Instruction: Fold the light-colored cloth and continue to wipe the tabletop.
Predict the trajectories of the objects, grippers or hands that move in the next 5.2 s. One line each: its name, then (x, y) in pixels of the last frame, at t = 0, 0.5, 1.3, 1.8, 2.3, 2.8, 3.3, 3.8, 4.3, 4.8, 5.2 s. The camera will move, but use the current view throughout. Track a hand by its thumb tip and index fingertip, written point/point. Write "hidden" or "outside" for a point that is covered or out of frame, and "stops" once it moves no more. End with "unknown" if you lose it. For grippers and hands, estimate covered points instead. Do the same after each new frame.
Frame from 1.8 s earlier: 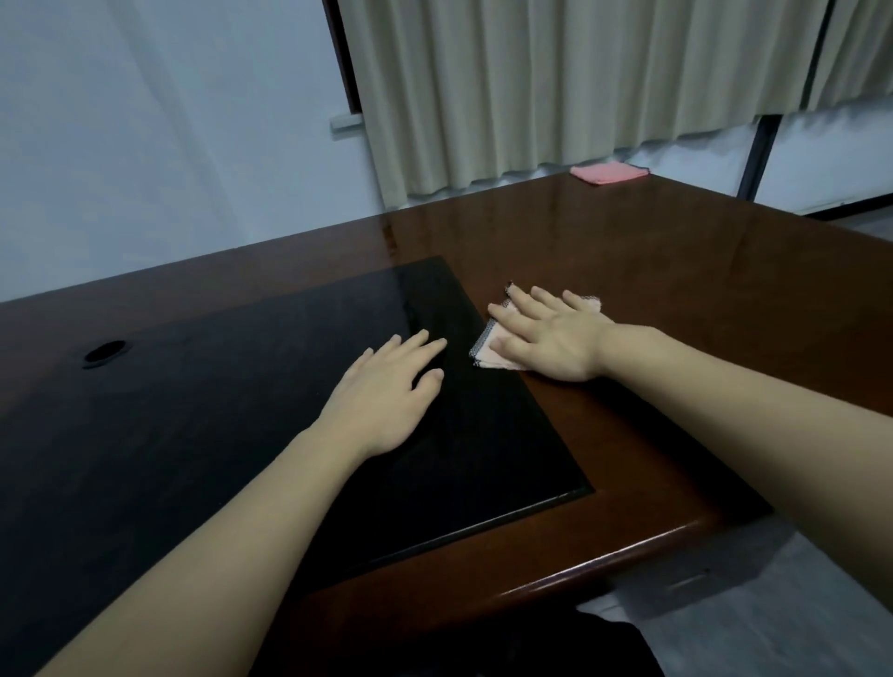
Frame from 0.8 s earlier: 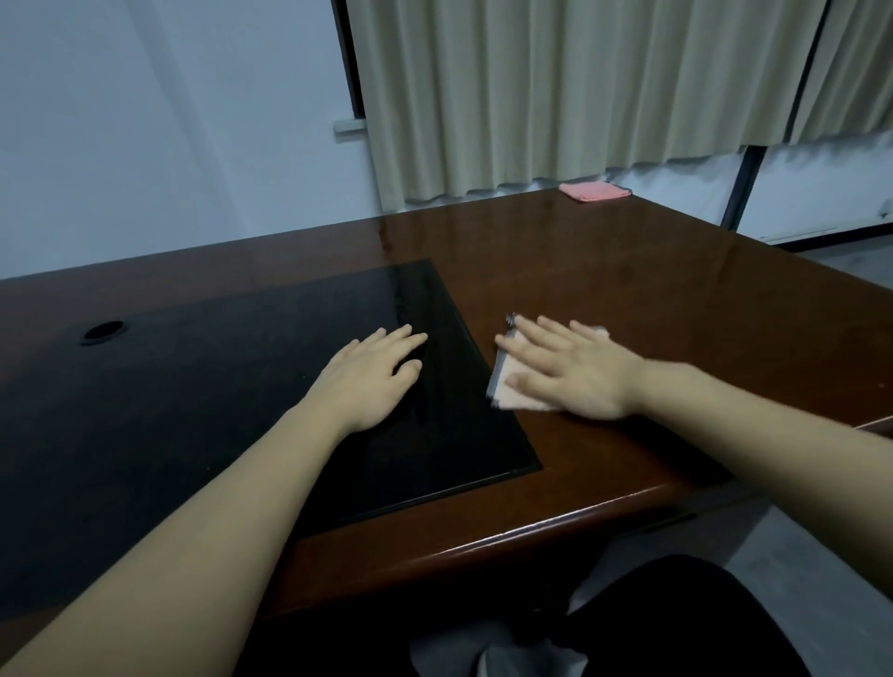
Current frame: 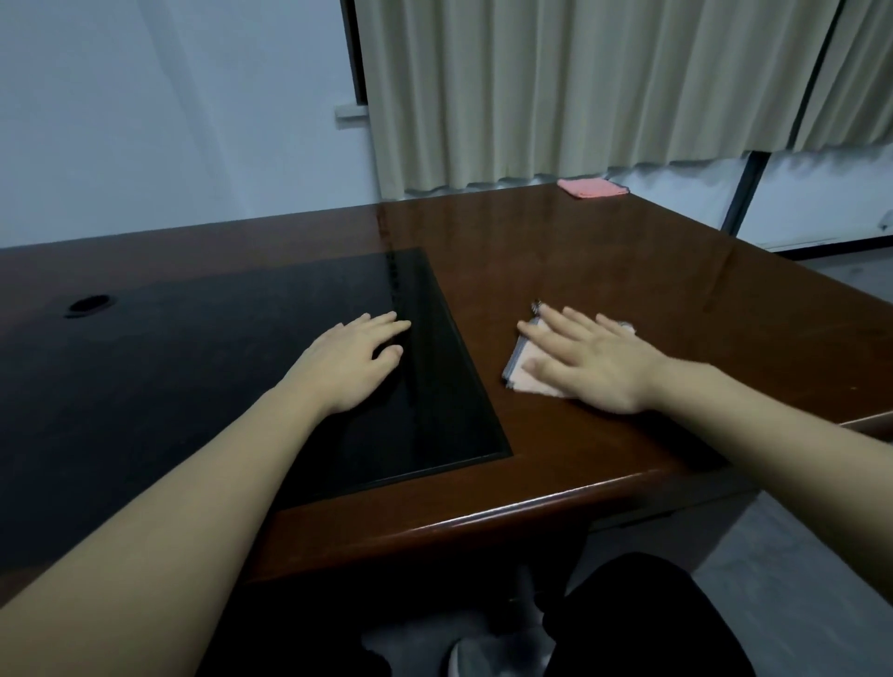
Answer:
light beige cloth with checkered trim: (572, 357) (549, 337) (542, 325) (572, 434) (564, 309) (598, 377) (593, 344) (585, 295) (640, 409) (617, 321) (596, 307)
left hand: (396, 344)/(408, 318) (397, 343)/(409, 316) (399, 343)/(409, 316) (453, 321)/(454, 301) (475, 324)/(478, 301) stops
right hand: (527, 360)/(519, 320) (506, 338)/(503, 303) (501, 326)/(503, 296) (525, 451)/(495, 387) (525, 311)/(521, 281) (559, 385)/(537, 337) (553, 348)/(539, 309) (545, 294)/(548, 268) (600, 419)/(562, 359) (573, 318)/(570, 288) (555, 301)/(558, 275)

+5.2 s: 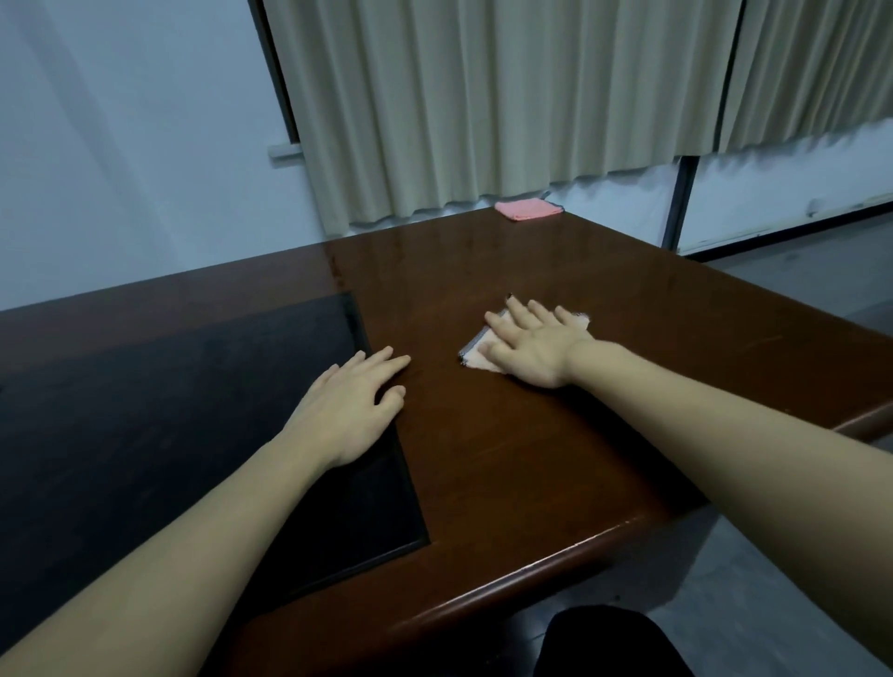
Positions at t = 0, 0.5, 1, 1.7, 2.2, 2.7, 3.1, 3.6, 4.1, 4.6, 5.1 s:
light beige cloth with checkered trim: (526, 342) (596, 397) (576, 303) (645, 435) (604, 316) (645, 389) (592, 310) (605, 319) (695, 403) (654, 316) (652, 310)
left hand: (401, 383)/(408, 351) (495, 356)/(489, 327) (500, 354)/(493, 326) (498, 355)/(490, 329) (498, 355)/(493, 327) (512, 342)/(503, 319) (534, 342)/(524, 314) (533, 343)/(524, 315) (561, 339)/(560, 313) (579, 333)/(574, 310) (579, 331)/(576, 307)
right hand: (482, 342)/(487, 311) (549, 404)/(532, 357) (537, 301)/(543, 281) (602, 448)/(563, 387) (562, 314)/(566, 290) (604, 397)/(577, 351) (554, 310)/(552, 286) (563, 318)/(561, 291) (649, 406)/(621, 355) (611, 312)/(612, 286) (612, 308)/(608, 283)

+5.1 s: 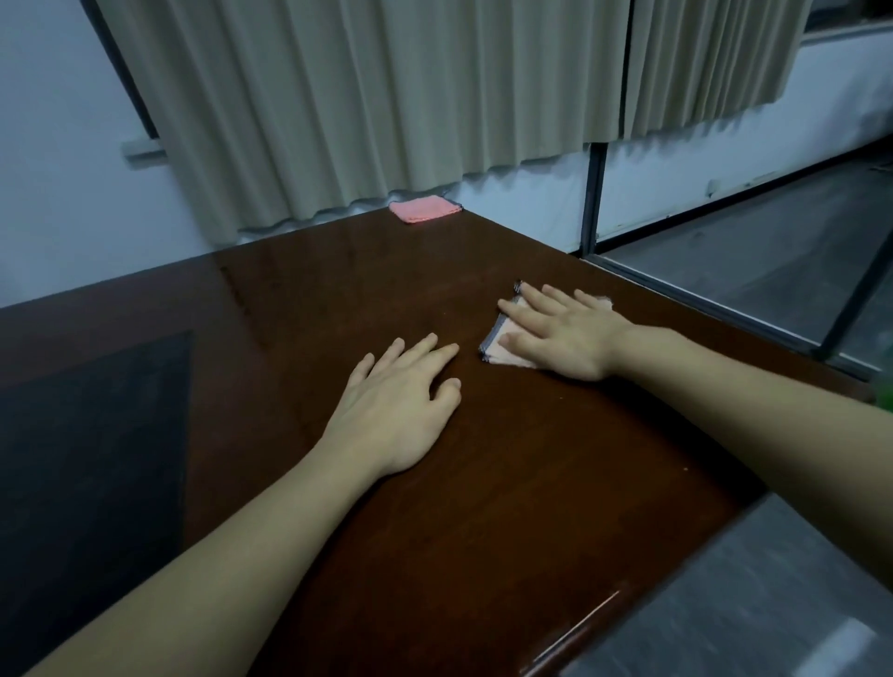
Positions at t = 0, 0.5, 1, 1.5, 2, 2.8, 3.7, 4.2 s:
light beige cloth with checkered trim: (547, 331) (559, 306) (712, 493) (628, 337) (599, 293) (809, 422) (583, 338) (462, 243)
left hand: (458, 372)/(458, 336) (458, 373)/(459, 339) (457, 376)/(458, 343) (523, 366)/(510, 333) (522, 369)/(512, 332) (474, 382)/(463, 352) (357, 358)/(355, 334) (325, 270)/(327, 259)
right hand: (501, 334)/(500, 299) (511, 304)/(520, 276) (605, 462)/(579, 387) (563, 336)/(562, 299) (549, 287)/(558, 262) (688, 380)/(691, 334) (533, 330)/(547, 298) (444, 250)/(462, 234)

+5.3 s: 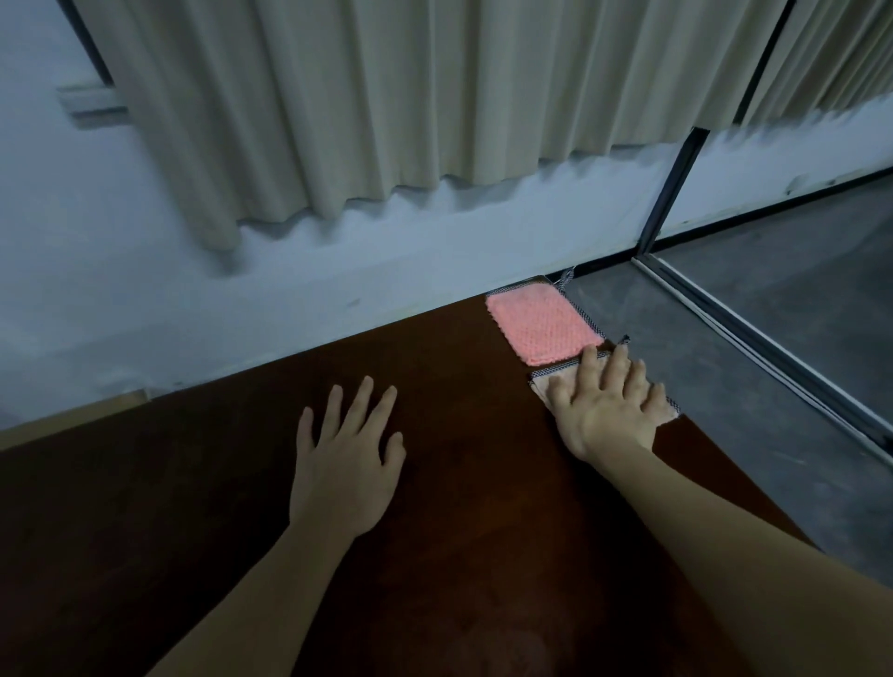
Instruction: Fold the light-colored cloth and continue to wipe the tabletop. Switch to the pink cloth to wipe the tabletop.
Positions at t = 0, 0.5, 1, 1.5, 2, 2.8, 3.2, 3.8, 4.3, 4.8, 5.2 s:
pink cloth with checkered trim: (543, 322) (543, 322) (504, 330) (483, 326) (471, 373) (455, 381) (462, 392) (476, 406) (467, 390) (459, 433) (413, 345)
left hand: (398, 425)/(389, 376) (403, 425)/(391, 379) (400, 425)/(393, 378) (398, 426)/(390, 376) (396, 426)/(388, 376) (389, 427)/(362, 377) (389, 426)/(364, 377) (389, 427)/(363, 377) (323, 441)/(310, 393) stops
right hand: (563, 375)/(595, 345) (537, 338)/(548, 298) (480, 332)/(476, 293) (446, 322)/(444, 291) (436, 374)/(424, 334) (417, 386)/(405, 346) (422, 399)/(411, 356) (435, 412)/(427, 367) (426, 395)/(419, 355) (418, 444)/(401, 397) (371, 353)/(366, 319)

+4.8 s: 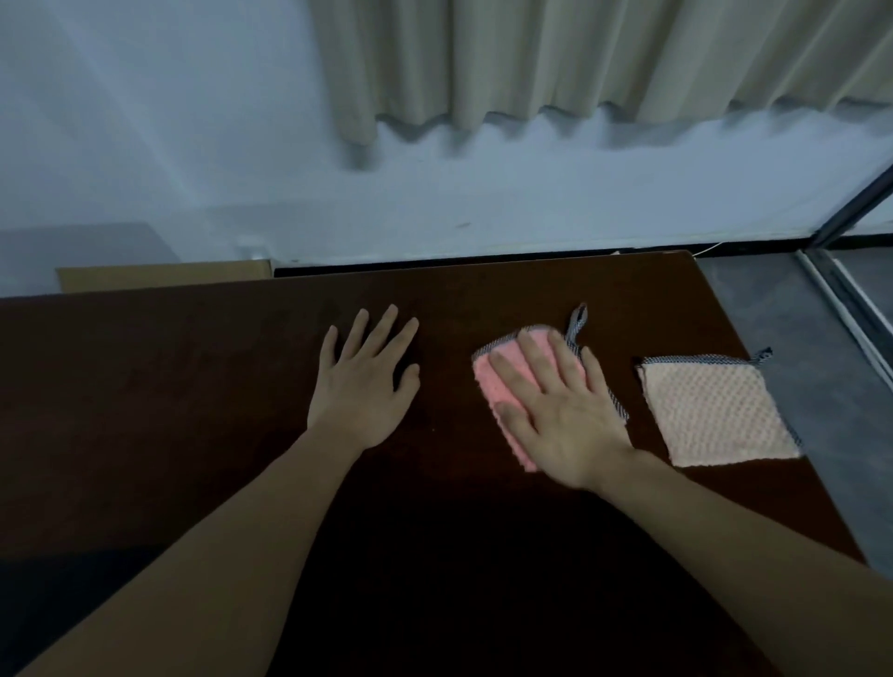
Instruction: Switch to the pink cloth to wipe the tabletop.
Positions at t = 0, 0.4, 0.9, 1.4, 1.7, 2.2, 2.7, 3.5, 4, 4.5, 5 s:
pink cloth with checkered trim: (544, 395) (522, 292) (511, 318) (514, 421) (529, 334) (491, 456) (513, 319) (466, 292) (441, 357) (424, 402) (448, 348)
left hand: (415, 360)/(412, 313) (417, 360)/(415, 312) (415, 360)/(414, 311) (414, 360)/(413, 311) (415, 360)/(413, 311) (415, 358)/(413, 311) (416, 361)/(414, 313) (345, 365)/(343, 322) stops
right hand: (504, 394)/(498, 343) (479, 290)/(482, 254) (469, 318)/(467, 276) (472, 426)/(466, 371) (487, 327)/(496, 286) (451, 458)/(452, 396) (470, 315)/(479, 275) (423, 288)/(425, 254) (401, 363)/(393, 317) (381, 398)/(388, 345) (402, 343)/(414, 301)

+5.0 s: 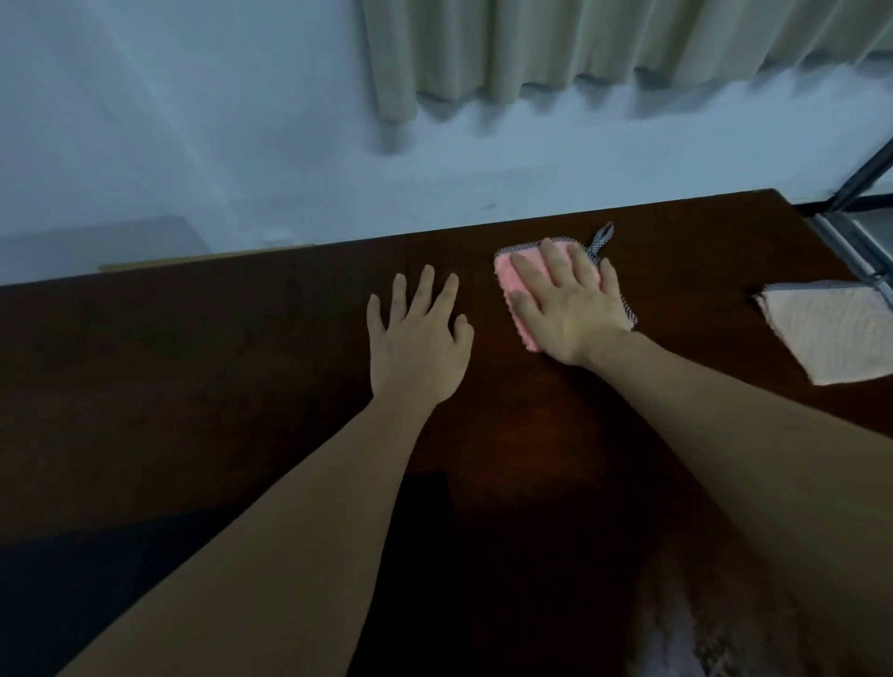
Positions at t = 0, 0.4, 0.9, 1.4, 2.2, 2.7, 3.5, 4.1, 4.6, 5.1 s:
pink cloth with checkered trim: (561, 292) (543, 378) (495, 250) (489, 307) (479, 337) (477, 376) (465, 392) (438, 282) (417, 295) (398, 369)
left hand: (460, 311)/(450, 267) (412, 313)/(401, 268) (371, 326)/(366, 284) (371, 326)/(367, 283) (372, 326)/(364, 282) (373, 325)/(365, 280) (330, 323)/(322, 279) (300, 335)/(291, 293) stops
right hand: (516, 288)/(517, 249) (498, 390)/(479, 335) (455, 251)/(447, 219) (450, 318)/(427, 278) (433, 347)/(423, 298) (423, 387)/(405, 340) (414, 411)/(381, 369) (392, 292)/(371, 254) (373, 309)/(346, 267) (346, 379)/(326, 336)

